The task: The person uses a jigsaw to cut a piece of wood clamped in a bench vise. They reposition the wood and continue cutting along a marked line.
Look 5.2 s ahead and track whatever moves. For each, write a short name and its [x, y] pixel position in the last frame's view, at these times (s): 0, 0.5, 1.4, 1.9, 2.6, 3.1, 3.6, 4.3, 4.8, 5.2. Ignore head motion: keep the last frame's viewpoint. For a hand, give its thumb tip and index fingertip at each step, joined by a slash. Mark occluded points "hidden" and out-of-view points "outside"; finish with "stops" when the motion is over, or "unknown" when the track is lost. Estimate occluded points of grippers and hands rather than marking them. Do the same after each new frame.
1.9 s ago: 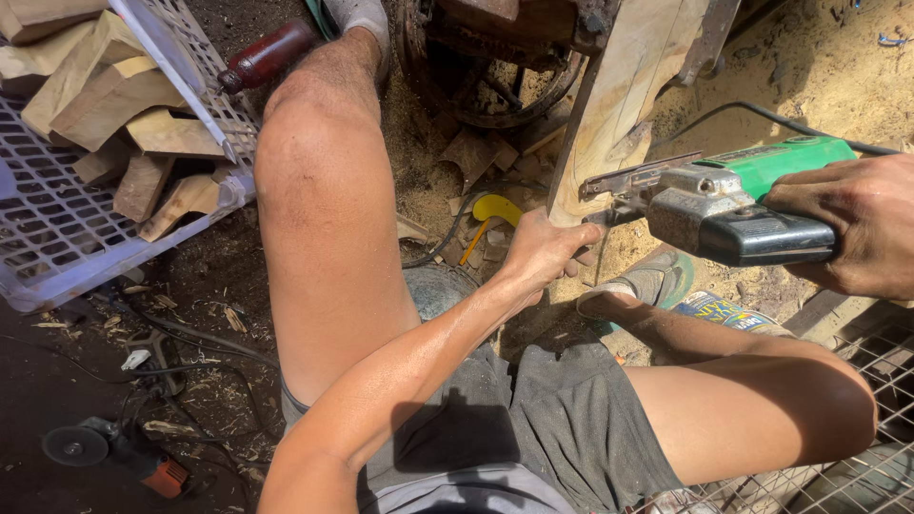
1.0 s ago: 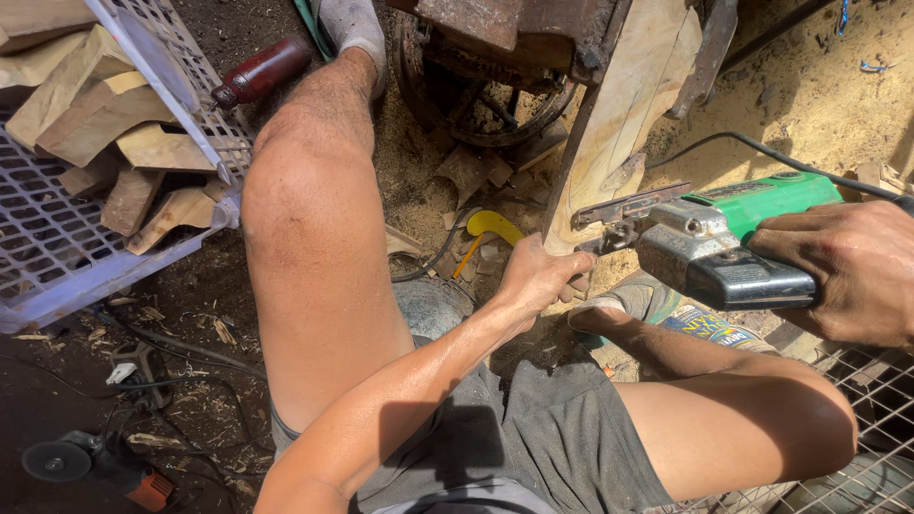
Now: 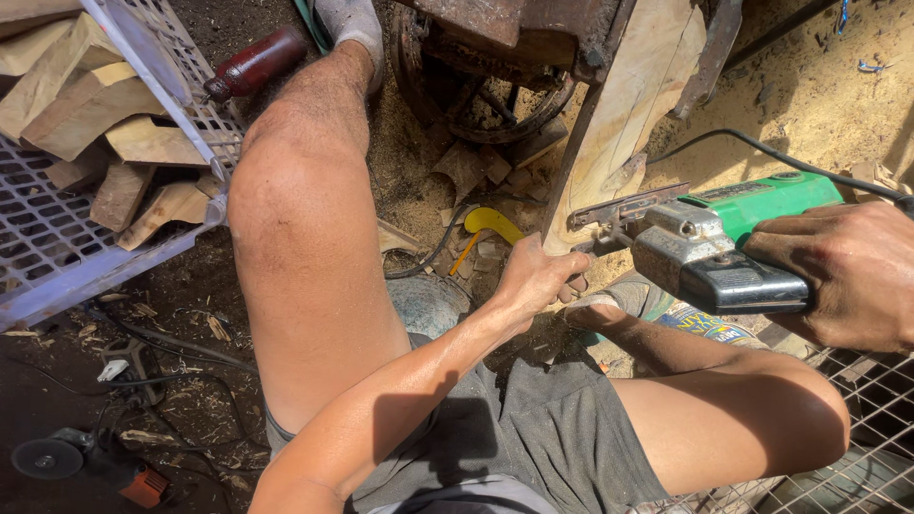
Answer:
green jigsaw: [723, 246] [722, 246] [722, 248] [721, 250] [711, 250] [703, 255] [700, 256] [692, 262] stops
marked wooden slab: [621, 117] [624, 119] [625, 117] [626, 119] [618, 136] [615, 142] [615, 141] [619, 138] stops
right hand: [776, 310]/[741, 253] [778, 315]/[741, 254] [772, 318]/[745, 260] [767, 316]/[745, 259] [763, 311]/[758, 277] [756, 310]/[750, 284] [748, 318]/[745, 278] [747, 325]/[744, 287] [747, 330]/[740, 283] [738, 327]/[742, 283]

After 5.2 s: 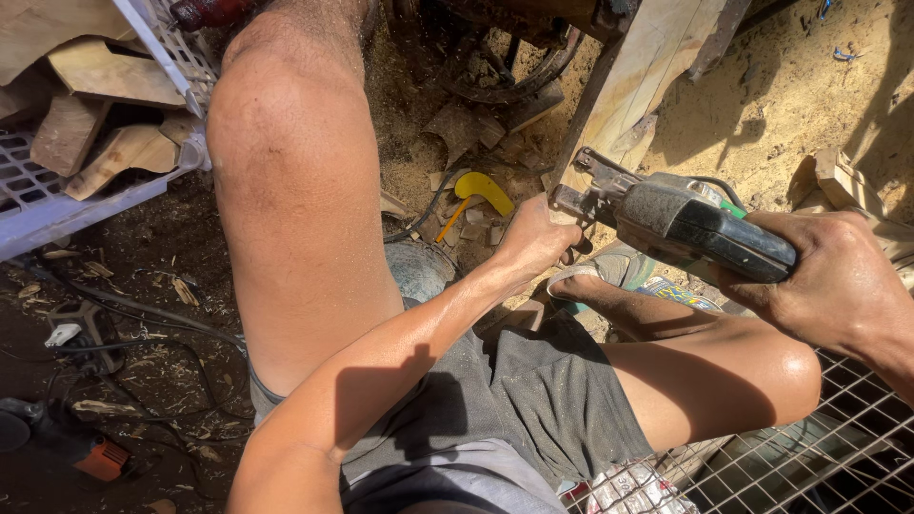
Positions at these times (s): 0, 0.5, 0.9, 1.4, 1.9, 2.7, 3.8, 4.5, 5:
green jigsaw: [688, 224] [685, 224] [684, 224] [685, 227] [679, 226] [673, 237] [658, 244] [644, 249] [639, 247]
left hand: [577, 235]/[580, 226] [574, 235]/[579, 228] [573, 234]/[580, 224] [579, 202]/[556, 197] [574, 196]/[562, 201] [568, 197]/[557, 223] [557, 187]/[550, 199] [555, 185]/[548, 192] [552, 185]/[545, 193]
right hand: [731, 290]/[736, 247] [733, 291]/[733, 237] [725, 287]/[731, 233] [708, 284]/[722, 245] [705, 284]/[716, 252] [698, 287]/[715, 249] [674, 277]/[696, 271] [663, 280]/[676, 280] [648, 273]/[667, 270]

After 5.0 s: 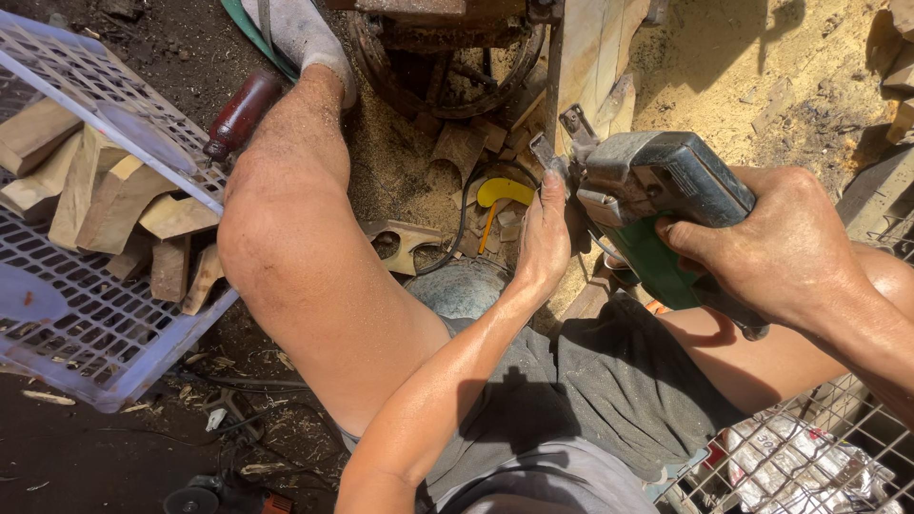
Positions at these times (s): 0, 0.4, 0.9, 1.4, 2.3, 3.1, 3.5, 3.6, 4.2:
green jigsaw: [657, 207] [653, 206] [653, 207] [650, 204] [647, 199] [637, 200] [636, 198] [635, 199] [631, 205]
left hand: [550, 178]/[557, 179] [549, 179]/[553, 176] [551, 178]/[556, 189] [549, 177]/[560, 186] [547, 173]/[576, 214] [543, 171]/[566, 213] [542, 173]/[563, 228] [542, 174]/[559, 233] [539, 173]/[565, 180]
right hand: [674, 231]/[697, 218] [668, 229]/[695, 230] [667, 232]/[685, 228] [664, 225]/[671, 217] [657, 217]/[665, 211] [645, 214]/[652, 204] [646, 214]/[653, 210] [644, 214]/[653, 208] [633, 226]/[643, 221]

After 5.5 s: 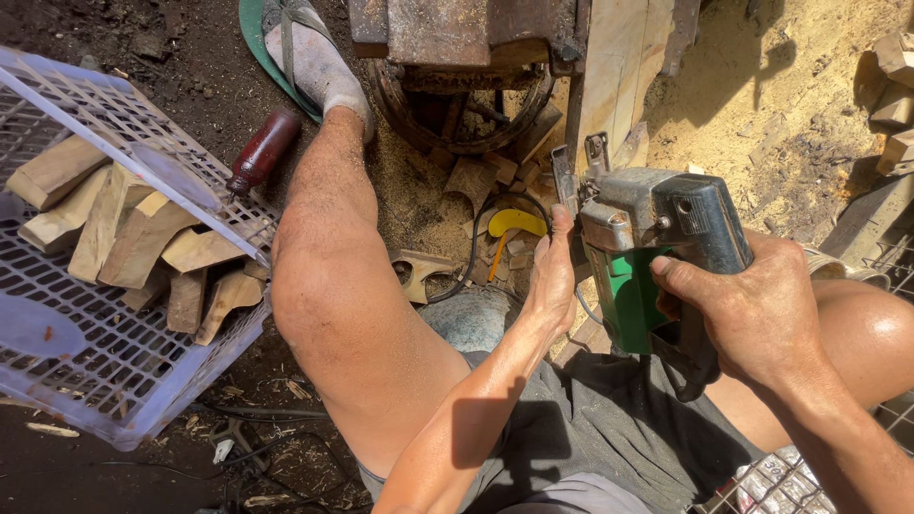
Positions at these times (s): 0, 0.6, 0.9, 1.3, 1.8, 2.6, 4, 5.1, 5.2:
green jigsaw: [651, 250] [654, 247] [652, 246] [653, 243] [654, 241] [654, 240] [829, 275] [698, 211] [686, 214]
marked wooden slab: [615, 86] [615, 86] [615, 86] [615, 86] [615, 86] [615, 86] [576, 216] [660, 225] [654, 215]
left hand: [556, 217]/[565, 225] [555, 217]/[571, 222] [554, 216]/[572, 220] [555, 215]/[572, 226] [557, 216]/[577, 221] [558, 215]/[581, 218] [581, 223]/[538, 197] [634, 256]/[647, 210] [639, 259]/[638, 209]
right hand: [664, 268]/[667, 262] [664, 264]/[668, 261] [664, 263]/[667, 258] [667, 262]/[669, 255] [664, 258]/[666, 252] [665, 258]/[671, 252] [821, 280]/[812, 269] [688, 236]/[683, 225] [678, 242]/[675, 231]

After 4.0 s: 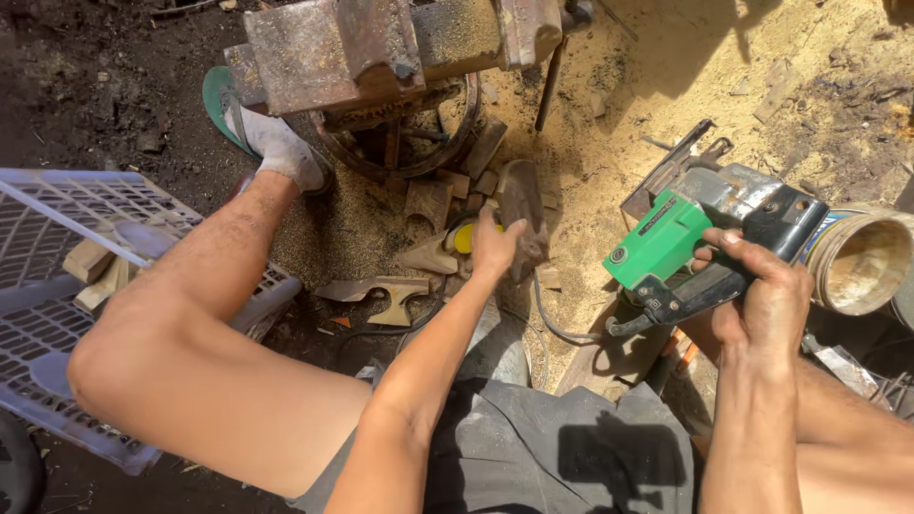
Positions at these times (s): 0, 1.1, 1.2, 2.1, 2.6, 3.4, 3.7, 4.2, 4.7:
green jigsaw: [707, 236] [620, 189] [610, 194] [576, 226] stops
marked wooden slab: [521, 217] [548, 212] [529, 204] [519, 247] [566, 189] [490, 214] [488, 202] [501, 182] [559, 229]
left hand: [523, 223]/[482, 206] [509, 253]/[504, 205] [507, 255]/[492, 207] [493, 287]/[528, 267] [493, 248]/[510, 204] [435, 188]/[516, 182] [423, 188]/[492, 173] [437, 196]/[472, 187] [493, 235]/[478, 209]
right hand: [734, 240]/[728, 230] [640, 214]/[636, 203] [633, 223]/[630, 211] [602, 222]/[528, 205] [617, 247]/[608, 183] [641, 298]/[566, 211] [630, 274]/[557, 214] [601, 255]/[569, 189] [563, 254]/[653, 155]

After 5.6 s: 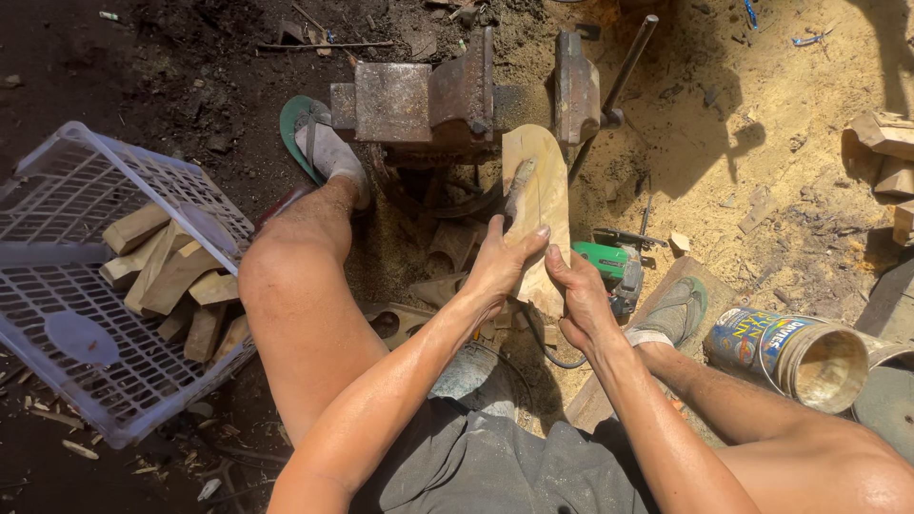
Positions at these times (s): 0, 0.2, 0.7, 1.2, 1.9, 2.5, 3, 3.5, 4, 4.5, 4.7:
marked wooden slab: [537, 214] [533, 200] [533, 194] [533, 192] [529, 194] [530, 187] [530, 178] [531, 175] [531, 171] [535, 169] [543, 178]
metal vise handle: [617, 93] [617, 93] [617, 93] [617, 93] [617, 93] [604, 93] [601, 92] [636, 40] [601, 78] [605, 57] [613, 88]
left hand: [547, 231]/[499, 218] [540, 218]/[498, 204] [540, 220]/[499, 196] [539, 221]/[495, 198] [536, 215]/[491, 198] [537, 204]/[501, 189] [537, 199]/[495, 188] [536, 198]/[497, 187] [535, 188]/[503, 184] [534, 187]/[511, 180] [540, 197]/[517, 184]
right hand: [556, 247]/[532, 244] [551, 230]/[528, 229] [552, 225]/[529, 219] [553, 224]/[531, 220] [604, 182]/[604, 178] [581, 203]/[597, 191] [591, 206]/[599, 197] [672, 5]/outside outside [603, 176]/[594, 200] [605, 196]/[591, 214]

